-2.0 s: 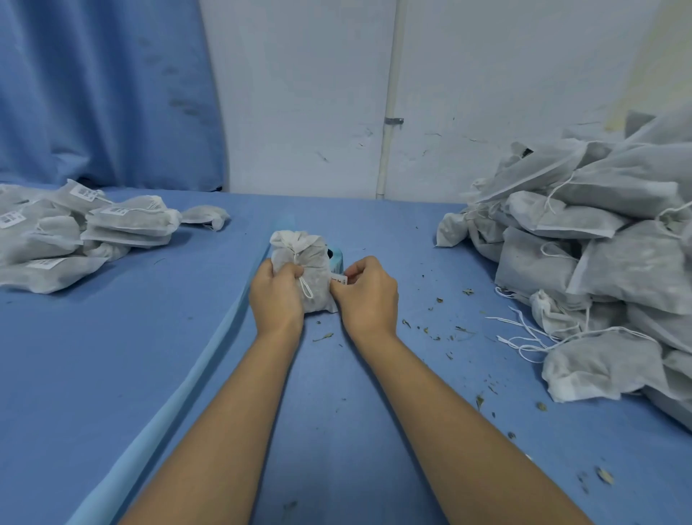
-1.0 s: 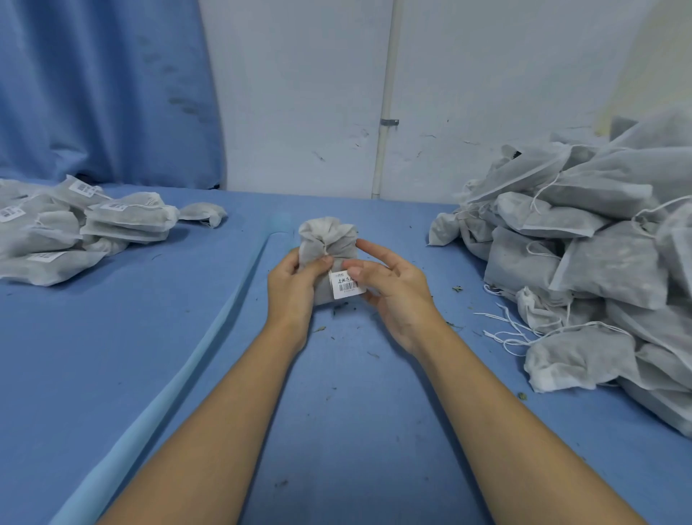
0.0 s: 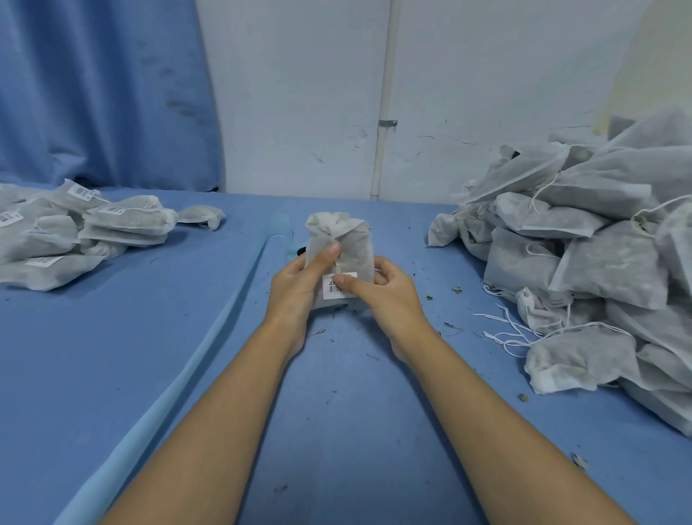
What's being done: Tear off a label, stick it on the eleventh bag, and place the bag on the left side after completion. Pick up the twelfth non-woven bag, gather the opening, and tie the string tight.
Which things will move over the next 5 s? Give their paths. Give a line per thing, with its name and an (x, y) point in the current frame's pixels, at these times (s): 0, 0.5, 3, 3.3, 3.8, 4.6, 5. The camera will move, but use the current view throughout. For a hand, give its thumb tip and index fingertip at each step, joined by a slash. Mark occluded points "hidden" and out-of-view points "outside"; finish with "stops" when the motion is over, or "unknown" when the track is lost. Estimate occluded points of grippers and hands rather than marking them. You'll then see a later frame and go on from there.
white non-woven drawstring bag: (341, 258) (355, 245) (137, 209) stops
white barcode label: (338, 286) (351, 265) hidden hidden hidden hidden hidden
white non-woven drawstring bag: (582, 359) (582, 359) (412, 245) (384, 250) (403, 256) (382, 247) (396, 251)
left hand: (343, 243)/(346, 254) (343, 254)/(349, 262) (373, 247)/(383, 250) (356, 271)/(367, 269) (382, 276)/(386, 287) (370, 284)/(390, 268) (376, 290)/(399, 262)
right hand: (333, 278)/(348, 261) (359, 255)/(352, 257) (397, 278)/(392, 277) (390, 266)/(382, 262) (401, 254)/(423, 261) (383, 261)/(372, 262) (399, 261)/(394, 257)

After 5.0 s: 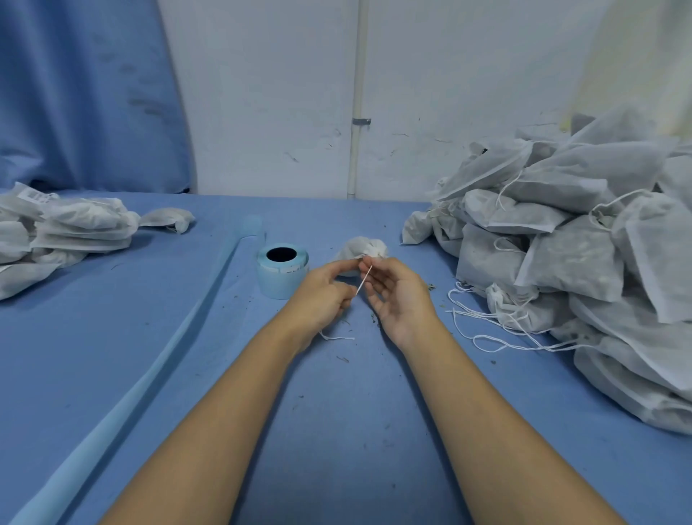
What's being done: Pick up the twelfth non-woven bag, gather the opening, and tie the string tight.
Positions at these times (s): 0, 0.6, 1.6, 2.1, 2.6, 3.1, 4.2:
white non-woven drawstring bag: (363, 250) (364, 255) (358, 253) (351, 253) (336, 238) (349, 248) (343, 262)
left hand: (347, 291)/(368, 262) (277, 265)/(276, 244) (354, 272)/(363, 275) (333, 262)/(326, 273) (360, 266)/(368, 278) (346, 264)/(346, 275) (314, 255)/(327, 259)
right hand: (369, 261)/(363, 256) (381, 258)/(377, 257) (364, 263)/(358, 261) (369, 268)/(367, 280) (378, 272)/(370, 229) (373, 276)/(358, 237) (347, 296)/(323, 275)

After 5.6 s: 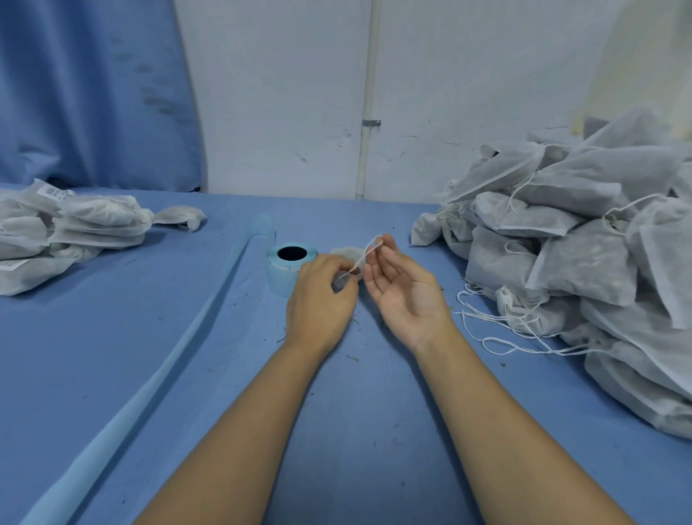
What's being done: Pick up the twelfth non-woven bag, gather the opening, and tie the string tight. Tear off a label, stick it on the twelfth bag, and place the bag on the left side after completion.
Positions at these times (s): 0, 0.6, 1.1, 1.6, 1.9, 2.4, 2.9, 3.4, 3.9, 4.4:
white non-woven drawstring bag: (346, 262) (345, 252) (330, 247) (326, 251) (319, 252) (315, 254) (283, 279) (292, 282) (298, 285) (299, 286)
light blue label roll: (289, 267) (289, 267) (289, 267) (289, 267) (289, 267) (289, 267) (289, 267) (309, 264) (307, 265) (295, 263)
left hand: (354, 272)/(358, 272) (340, 259)/(336, 245) (303, 226)/(294, 217) (323, 234)/(296, 231) (326, 239)/(320, 244) (319, 246)/(316, 240) (276, 277)/(260, 278) (287, 280)/(295, 271) (291, 280)/(276, 279) (293, 282)/(279, 281)
right hand: (377, 251)/(379, 236) (379, 254)/(386, 242) (352, 264)/(354, 263) (343, 264)/(347, 265) (336, 266)/(336, 269) (322, 286)/(351, 266) (336, 283)/(338, 257) (326, 273)/(339, 255) (318, 273)/(339, 263) (342, 284)/(341, 271)

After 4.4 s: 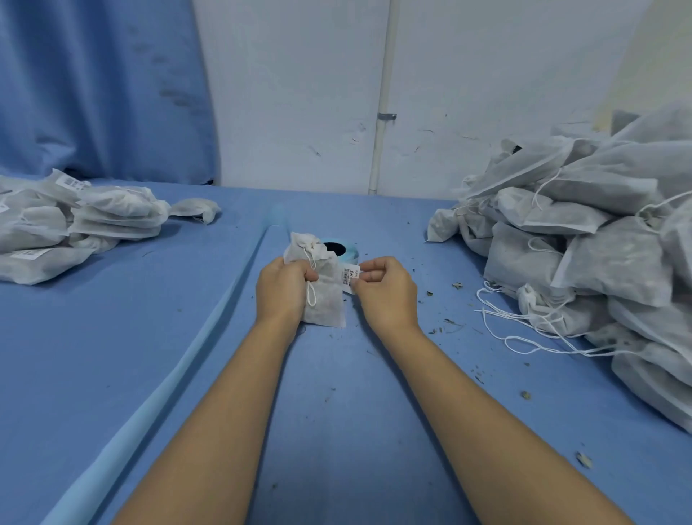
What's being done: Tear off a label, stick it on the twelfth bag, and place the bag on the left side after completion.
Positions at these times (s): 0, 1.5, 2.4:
white non-woven drawstring bag: (318, 280) (334, 262) (359, 239)
white barcode label: (351, 276) (338, 287) (359, 255)
left hand: (312, 276)/(298, 275) (339, 258)/(338, 249) (340, 237)/(355, 258)
right hand: (360, 279)/(360, 266) (324, 279)/(350, 255) (364, 250)/(353, 255)

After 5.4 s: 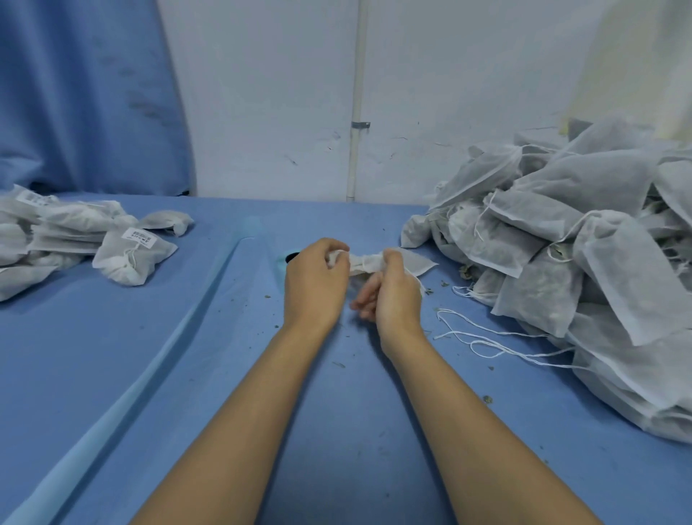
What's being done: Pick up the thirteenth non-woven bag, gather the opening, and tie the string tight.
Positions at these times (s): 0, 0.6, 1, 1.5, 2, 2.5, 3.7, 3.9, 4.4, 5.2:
white non-woven drawstring bag: (359, 263) (340, 224) (366, 235) (386, 257) (386, 261) (378, 250) (365, 257) (366, 257) (369, 248) (360, 278)
left hand: (338, 252)/(348, 247) (315, 193)/(324, 182) (355, 249)/(353, 240) (323, 250)/(328, 250) (286, 249)/(298, 225) (354, 276)/(362, 286) (356, 287)/(363, 274) (347, 275)/(353, 282) (365, 255)/(371, 261) (336, 252)/(346, 263)
right hand: (394, 246)/(372, 291) (364, 289)/(361, 308) (368, 251)/(355, 250) (389, 267)/(387, 276) (386, 270)/(389, 284) (376, 268)/(378, 253) (368, 275)/(364, 271) (381, 266)/(371, 262) (383, 260)/(376, 275) (373, 278)/(356, 262)

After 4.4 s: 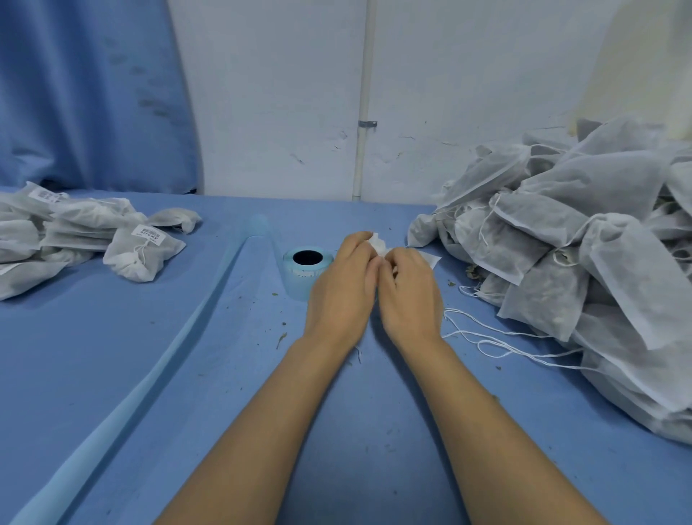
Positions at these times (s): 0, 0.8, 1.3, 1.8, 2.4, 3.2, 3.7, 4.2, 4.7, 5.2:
white non-woven drawstring bag: (376, 247) (368, 276) (354, 279) (355, 279) (356, 279) (356, 279) (359, 277) (356, 277) (353, 276) (337, 245)
left hand: (372, 254)/(378, 259) (344, 250)/(354, 261) (336, 243)/(341, 253) (335, 247)/(346, 254) (340, 262)/(353, 264) (357, 273)/(355, 268) (353, 273)/(364, 270) (339, 270)/(348, 263) (343, 286)/(348, 255) (317, 222)/(311, 228)
right hand: (390, 259)/(383, 273) (380, 277)/(364, 260) (367, 279)/(336, 259) (367, 278)/(341, 262) (354, 270)/(346, 273) (372, 262)/(365, 261) (393, 255)/(390, 250) (374, 257)/(379, 251) (374, 250)/(379, 238) (367, 259)/(370, 246)

